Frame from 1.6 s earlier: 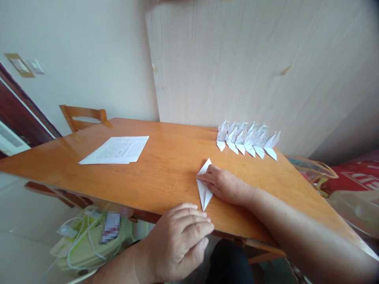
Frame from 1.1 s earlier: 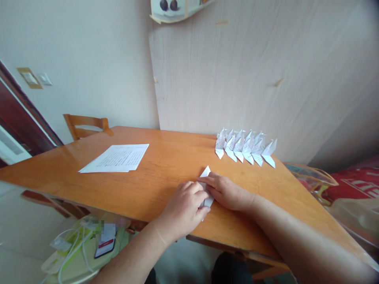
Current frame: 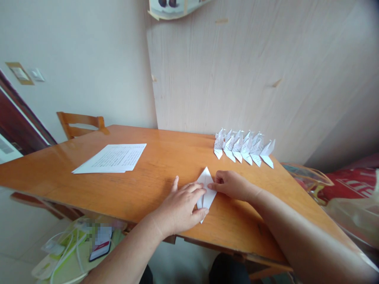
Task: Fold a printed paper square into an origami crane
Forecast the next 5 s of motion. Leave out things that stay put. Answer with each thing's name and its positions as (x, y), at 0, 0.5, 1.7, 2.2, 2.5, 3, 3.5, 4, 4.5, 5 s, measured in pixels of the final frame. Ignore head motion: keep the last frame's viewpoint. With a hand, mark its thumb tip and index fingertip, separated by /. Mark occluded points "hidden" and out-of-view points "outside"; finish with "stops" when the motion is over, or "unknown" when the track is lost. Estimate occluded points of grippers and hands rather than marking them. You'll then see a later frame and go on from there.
left hand: (206, 211)/(210, 194) (207, 213)/(210, 193) (209, 212)/(210, 183) (202, 198)/(212, 188) (202, 199)/(212, 189) (202, 201)/(212, 189) (198, 197)/(210, 188) (196, 193)/(209, 182) (195, 184)/(199, 182) (197, 185)/(199, 184)
right hand: (210, 186)/(219, 187) (216, 191)/(221, 188) (213, 211)/(204, 197) (213, 212)/(206, 196) (214, 218)/(204, 202) (213, 235)/(203, 211) (207, 246)/(198, 236) (201, 210)/(192, 197) (201, 211)/(194, 200) (200, 206)/(200, 210)

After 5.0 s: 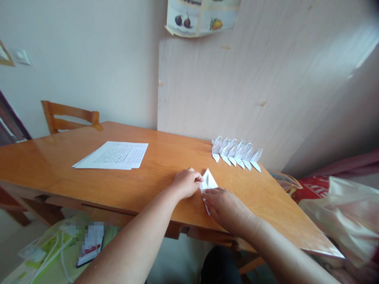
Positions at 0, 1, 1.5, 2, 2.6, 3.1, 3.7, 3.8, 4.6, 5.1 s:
left hand: (200, 183)/(202, 182) (199, 183)/(203, 184) (201, 187)/(203, 184) (203, 188)/(203, 184) (203, 190)/(215, 186) (204, 190)/(212, 190) (216, 200)/(214, 191) (218, 205)/(213, 192) (190, 189)/(205, 191) (204, 190)/(204, 193)
right hand: (207, 200)/(206, 204) (207, 193)/(202, 193) (210, 200)/(205, 203) (216, 214)/(210, 216) (215, 210)/(208, 198) (215, 213)/(205, 199) (218, 244)/(209, 220) (222, 244)/(213, 220) (234, 228)/(224, 216) (227, 193)/(225, 177)

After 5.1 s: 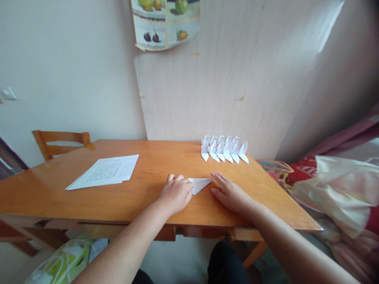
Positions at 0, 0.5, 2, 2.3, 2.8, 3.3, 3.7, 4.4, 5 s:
partly folded white paper crane: (196, 185) (193, 190) (189, 193) stops
left hand: (191, 191)/(193, 193) (186, 185)/(192, 185) (193, 187)/(194, 187) (193, 188)/(194, 187) (193, 188)/(193, 188) (197, 193)/(192, 188) (198, 198)/(194, 186) (198, 201)/(194, 187) (199, 203)/(193, 187)
right hand: (215, 190)/(212, 175) (207, 213)/(202, 203) (197, 221)/(185, 200) (197, 221)/(187, 199) (203, 212)/(192, 195) (205, 216)/(197, 216) (206, 219)/(198, 215) (206, 221)/(198, 209) (205, 224)/(196, 210)

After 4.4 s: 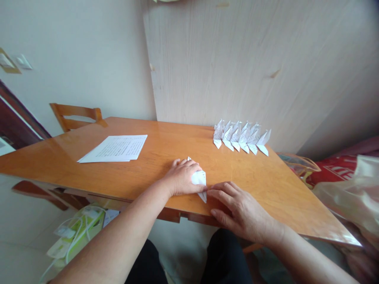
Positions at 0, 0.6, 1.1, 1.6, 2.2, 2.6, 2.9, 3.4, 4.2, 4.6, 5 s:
left hand: (207, 190)/(203, 174) (207, 191)/(202, 174) (207, 192)/(202, 174) (208, 191)/(202, 174) (208, 192)/(202, 174) (207, 190)/(202, 174) (196, 171)/(202, 173) stops
right hand: (215, 213)/(206, 198) (213, 216)/(204, 199) (214, 217)/(204, 199) (214, 218)/(203, 202) (218, 217)/(208, 199) (212, 223)/(202, 200) (213, 225)/(203, 198) (210, 211)/(203, 205) (203, 202)/(199, 183) (205, 223)/(202, 192) (211, 223)/(206, 202)

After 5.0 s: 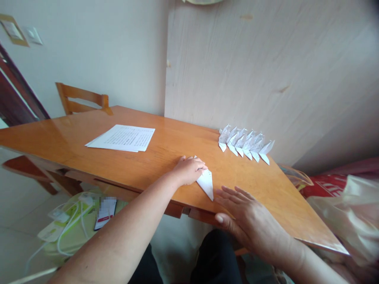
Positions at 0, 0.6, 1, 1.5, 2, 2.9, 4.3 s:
partly folded white paper crane: (205, 180) (202, 171) (201, 172) (204, 177) (205, 178) (205, 180) (203, 175)
left hand: (203, 170)/(207, 172) (197, 170)/(206, 166) (198, 170)/(206, 169) (201, 172)/(207, 170) (204, 173)/(208, 170) (206, 173)/(209, 173) (196, 170)/(206, 164)
right hand: (218, 219)/(213, 199) (199, 193)/(193, 174) (193, 202)/(196, 175) (198, 232)/(204, 188) (213, 223)/(210, 198) (215, 193)/(209, 183) (200, 208)/(202, 185)

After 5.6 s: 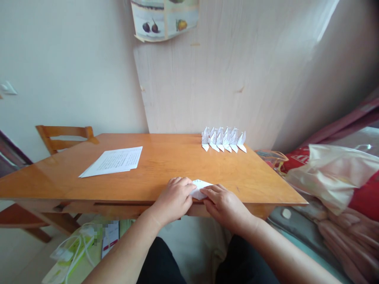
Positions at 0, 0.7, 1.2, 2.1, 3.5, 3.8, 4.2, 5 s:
left hand: (191, 195)/(199, 192) (195, 194)/(196, 196) (192, 196)/(194, 197) (192, 189)/(191, 195) (191, 191)/(191, 193) (192, 191)/(195, 189) (194, 191)/(201, 193) (195, 191)/(202, 192)
right hand: (208, 201)/(203, 201) (205, 197)/(204, 200) (205, 194)/(205, 201) (207, 191)/(210, 195) (206, 192)/(210, 196) (207, 192)/(211, 194) (208, 191)/(211, 193) (217, 188)/(210, 185)

